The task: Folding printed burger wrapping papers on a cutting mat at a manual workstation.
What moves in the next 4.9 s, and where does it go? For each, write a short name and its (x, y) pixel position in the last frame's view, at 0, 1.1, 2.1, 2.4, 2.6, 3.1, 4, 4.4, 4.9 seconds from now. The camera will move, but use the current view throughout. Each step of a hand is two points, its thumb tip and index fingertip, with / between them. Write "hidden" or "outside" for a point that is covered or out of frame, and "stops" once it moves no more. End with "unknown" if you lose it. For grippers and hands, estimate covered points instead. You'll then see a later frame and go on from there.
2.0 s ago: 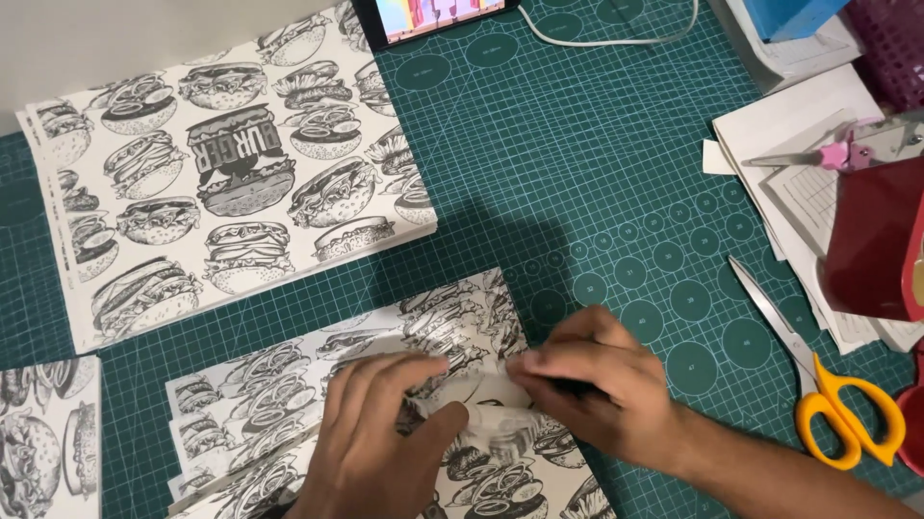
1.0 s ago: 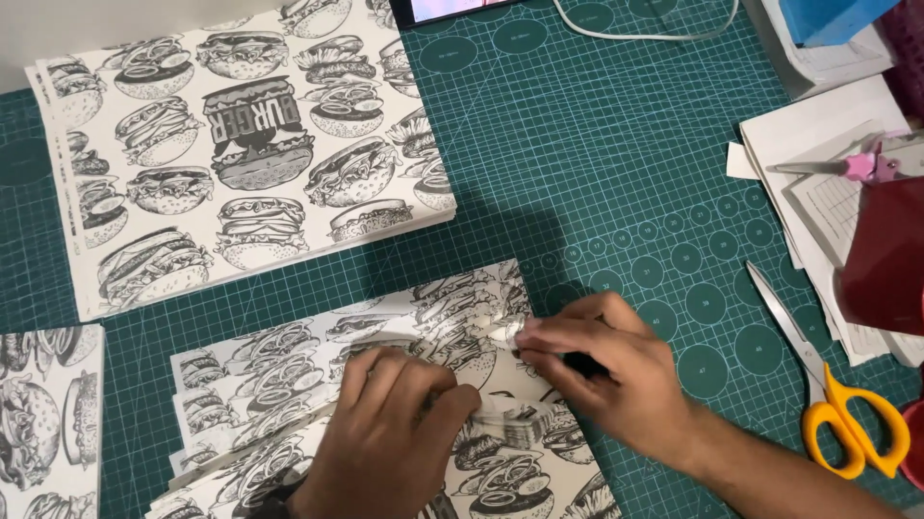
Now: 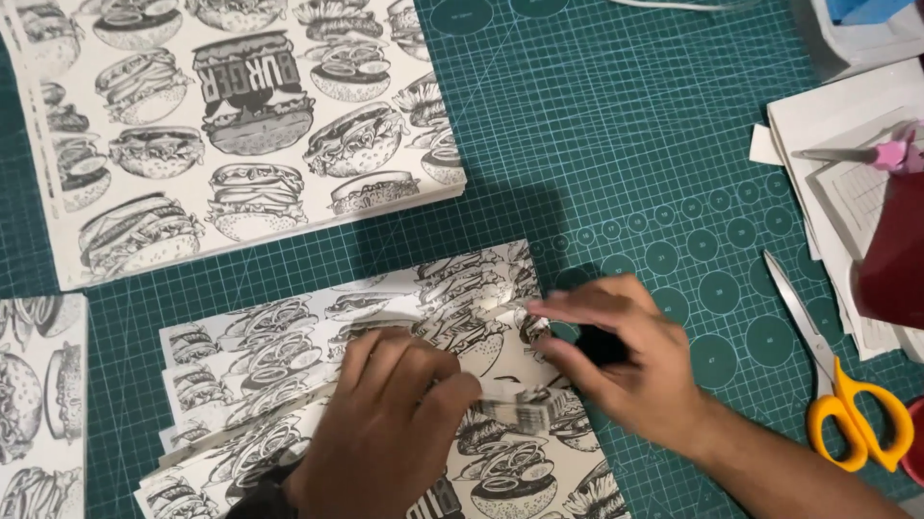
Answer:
bundle of burger-print wrapping papers: (419, 476) (416, 475) hidden hidden hidden (428, 385) (426, 438) (415, 443) (414, 445)
left hand: (485, 391)/(474, 383) (470, 387)/(475, 382) (412, 347)/(394, 339) (425, 357)/(426, 365) (437, 359)/(444, 384) (475, 380)/(476, 386) (485, 413)/(478, 378) (486, 401)/(472, 397) (494, 403)/(481, 381)
right hand: (549, 348)/(554, 313) (525, 356)/(544, 313) (543, 344)/(540, 310) (534, 347)/(531, 325) (547, 367)/(553, 339) (538, 358)/(574, 320) (531, 352)/(556, 314) (538, 349)/(561, 302) (550, 383)/(578, 343)

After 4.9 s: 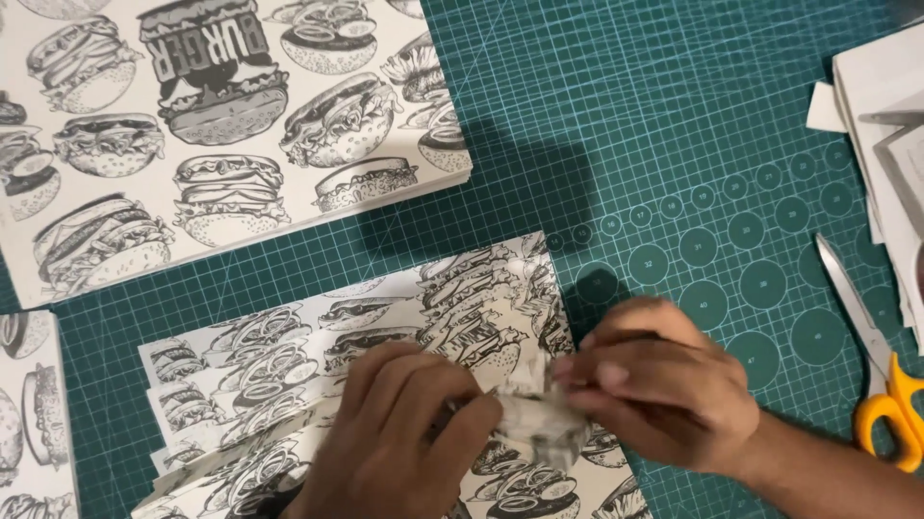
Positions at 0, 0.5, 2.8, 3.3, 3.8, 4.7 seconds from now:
bundle of burger-print wrapping papers: (426, 483) outside outside outside outside outside
left hand: (513, 429)/(498, 406) (506, 449)/(510, 437) unknown
right hand: (575, 405)/(610, 369) (585, 454)/(627, 462) (563, 397)/(637, 417) (572, 419)/(551, 442) (580, 408)/(659, 439) (573, 495)/(548, 496)

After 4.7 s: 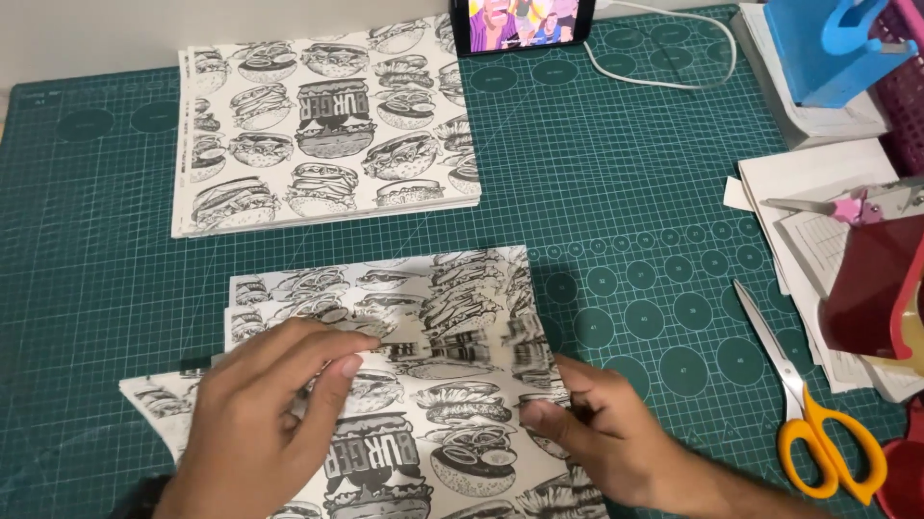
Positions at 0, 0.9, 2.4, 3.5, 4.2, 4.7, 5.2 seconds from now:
bundle of burger-print wrapping papers: (375, 454) (496, 308) (728, 247) (715, 265) (714, 254) (725, 184) (284, 116)
left hand: (351, 367)/(372, 342) (208, 297)/(186, 241) (581, 157)/(581, 129) (562, 187)/(583, 175) (565, 188)/(567, 129) (512, 123)/(518, 76) (146, 123)/(148, 110)
right hand: (523, 410)/(505, 413) (824, 365)/(856, 382) (878, 372)/outside (856, 382)/outside (849, 376)/outside (901, 301)/(866, 296) (400, 91)/(419, 76)

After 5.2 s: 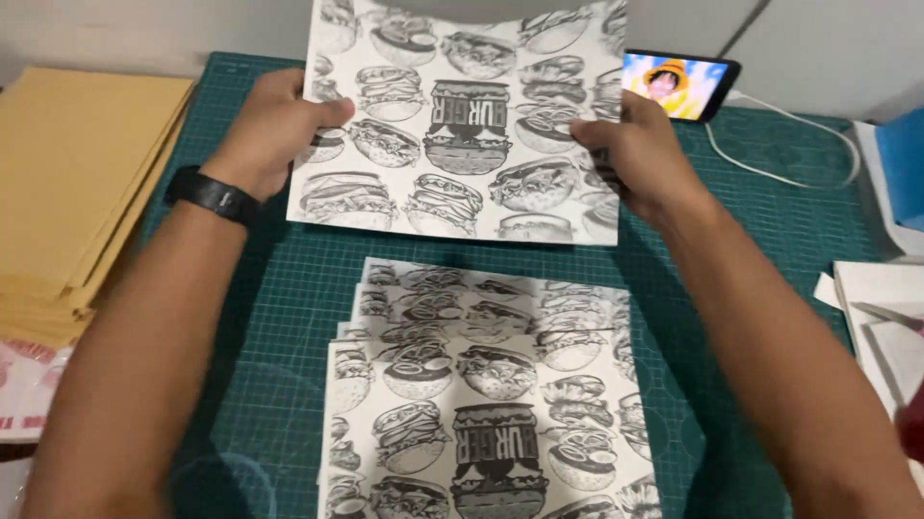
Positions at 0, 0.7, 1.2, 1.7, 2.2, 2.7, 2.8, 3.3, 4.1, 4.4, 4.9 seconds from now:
left hand: (353, 107)/(353, 97) (379, 112)/(374, 107) (336, 153)/(327, 125) (368, 218)/(347, 149) (371, 216)/(368, 187) (370, 214)/(368, 187) (371, 214)/(367, 187) (374, 213)/(370, 185) (352, 187)/(334, 152) (362, 206)/(345, 168) (309, 150)/(306, 122)
right hand: (571, 128)/(593, 120) (555, 128)/(597, 111) (556, 130)/(560, 120) (560, 131)/(590, 112) (561, 131)/(564, 124) (604, 95)/(630, 73) (602, 91)/(624, 83) (528, 231)/(515, 189) (534, 228)/(520, 183) (530, 226)/(517, 183) (588, 240)/(588, 205)

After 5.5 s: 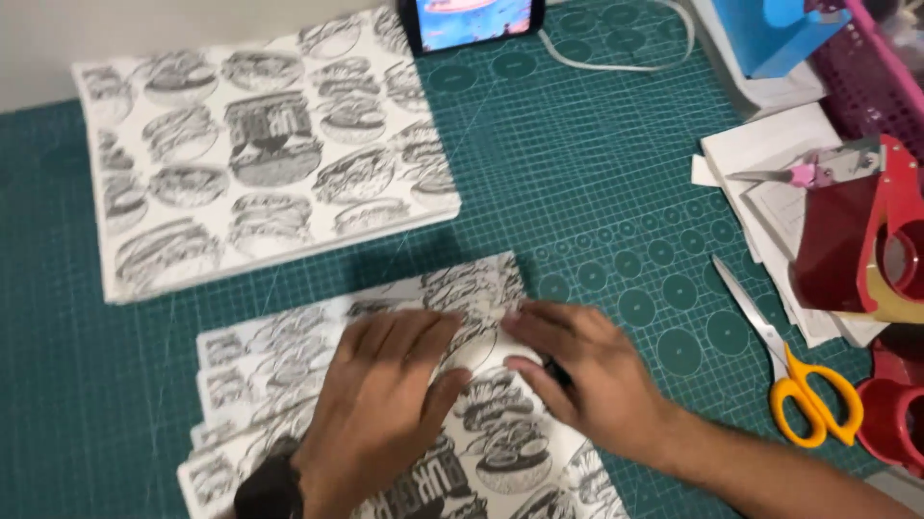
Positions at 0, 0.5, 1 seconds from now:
left hand: (468, 371)/(460, 322) (474, 369)/(465, 335) (457, 363)/(456, 379)
right hand: (509, 369)/(509, 322) (510, 377)/(512, 335) (522, 356)/(532, 314)

